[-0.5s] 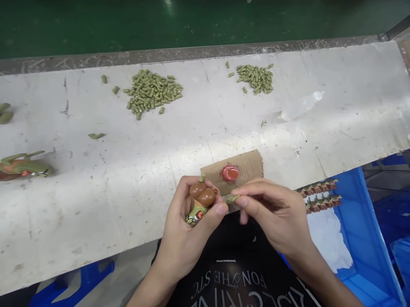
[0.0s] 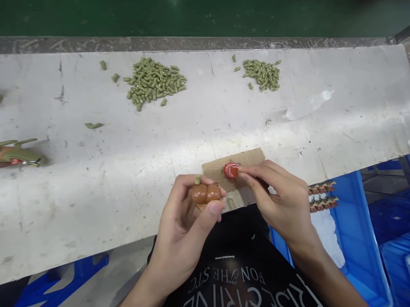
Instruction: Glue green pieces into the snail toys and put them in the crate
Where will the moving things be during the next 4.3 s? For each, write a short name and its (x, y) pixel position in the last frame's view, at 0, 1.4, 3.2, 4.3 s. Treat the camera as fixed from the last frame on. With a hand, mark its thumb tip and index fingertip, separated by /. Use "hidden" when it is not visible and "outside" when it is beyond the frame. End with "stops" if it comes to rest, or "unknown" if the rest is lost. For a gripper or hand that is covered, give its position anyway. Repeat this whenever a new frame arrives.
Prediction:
brown and green snail toy: (205, 194) (226, 209) (205, 274) (203, 251)
small green eye-stalk piece: (240, 171) (251, 199) hidden (229, 253)
left hand: (218, 196)/(214, 189) (242, 211)/(234, 196) outside/(207, 279) (232, 255)/(215, 245)
right hand: (245, 174)/(235, 174) (246, 199)/(246, 204) (236, 246)/(239, 244) (235, 251)/(226, 263)

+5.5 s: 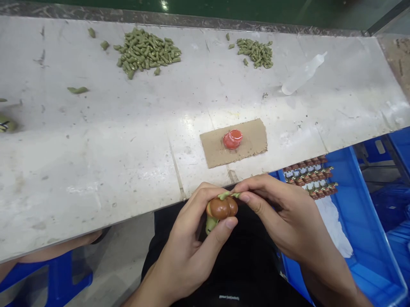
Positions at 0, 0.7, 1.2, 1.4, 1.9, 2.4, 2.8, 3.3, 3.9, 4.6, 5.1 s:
brown and green snail toy: (220, 209) (235, 216) (242, 219) (230, 206) (236, 205) (258, 207) (280, 225) (300, 218) (296, 221) (286, 221) hidden
small green eye-stalk piece: (235, 195) (248, 199) (259, 201) (244, 195) (246, 191) (270, 203) (289, 216) (313, 232) hidden hidden hidden
left hand: (231, 213)/(237, 203) (234, 221)/(252, 203) (247, 223)/(265, 204) (237, 215)/(244, 200) (233, 202)/(254, 203) (267, 207)/(258, 200) (299, 229)/(285, 218) (309, 213)/(298, 218) (282, 205)/(266, 194) (272, 201)/(256, 192) (234, 205)/(227, 220)
right hand: (241, 191)/(236, 198) (253, 202)/(240, 210) (261, 208)/(253, 200) (262, 210)/(269, 185) (253, 203)/(260, 195) (300, 209)/(310, 183) (285, 229)/(278, 218) (293, 227)/(300, 204) (294, 221)/(295, 216) (282, 220)/(284, 217) unknown

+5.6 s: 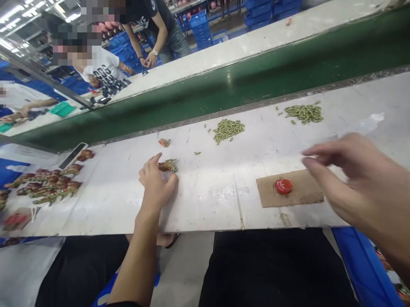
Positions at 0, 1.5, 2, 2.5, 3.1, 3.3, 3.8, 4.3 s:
brown and green snail toy: (168, 166) (294, 281) hidden hidden (268, 205) (271, 200) (276, 203) (278, 205)
small green eye-stalk piece: hidden (312, 199) (299, 179) (292, 178) (297, 186) (288, 194) (288, 195) (288, 197)
left hand: (172, 173)/(166, 158) outside/(284, 278) unknown
right hand: (295, 153)/(289, 156) (312, 198)/(313, 199) (301, 178)/(295, 180) (296, 178)/(286, 185) (298, 182)/(296, 185) (291, 190)/(290, 192) (290, 193)/(290, 193) (291, 199)/(287, 198)

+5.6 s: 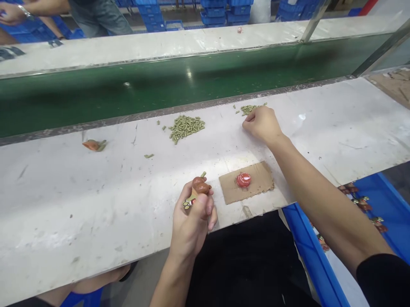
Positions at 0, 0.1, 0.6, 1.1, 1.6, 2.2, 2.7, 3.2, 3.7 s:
brown and green snail toy: (198, 191) (197, 194) (228, 200) (226, 204) (225, 205) (230, 204) (230, 206) (232, 211) (251, 220)
small green eye-stalk piece: (204, 175) (202, 175) (237, 182) (232, 184) (227, 187) (233, 187) (234, 189) (238, 195) (258, 205)
small green eye-stalk piece: hidden (244, 127) (253, 204) (250, 190) (249, 175) (246, 196) (245, 196) (246, 203) (266, 215)
left hand: (211, 189)/(206, 184) (220, 192)/(206, 187) (250, 196)/(239, 200) (242, 199)/(230, 193) (231, 205)/(230, 197) (236, 204)/(234, 194) (236, 208)/(233, 195) (237, 213)/(233, 199) (255, 221)/(250, 206)
right hand: (248, 124)/(242, 125) (246, 131)/(243, 133) (255, 208)/(253, 202) (254, 190)/(249, 190) (256, 175)/(247, 181) (249, 194)/(246, 193) (248, 196)/(246, 194) (250, 201)/(243, 204) (268, 215)/(262, 214)

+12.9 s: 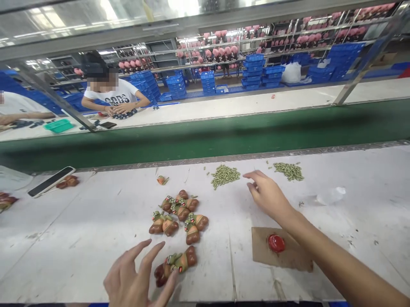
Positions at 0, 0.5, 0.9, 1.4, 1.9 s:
brown and green snail toy: (165, 270) (182, 257) (169, 261) (259, 288) (272, 304)
small green eye-stalk piece: hidden (241, 180) (253, 205) (294, 282) outside
left hand: (165, 260)/(163, 239) (183, 265)/(186, 241) (178, 263)/(165, 255) (284, 290)/(272, 267) outside
right hand: (252, 183)/(242, 180) (244, 181)/(238, 183) (264, 199)/(267, 201) (290, 284)/(298, 280) outside

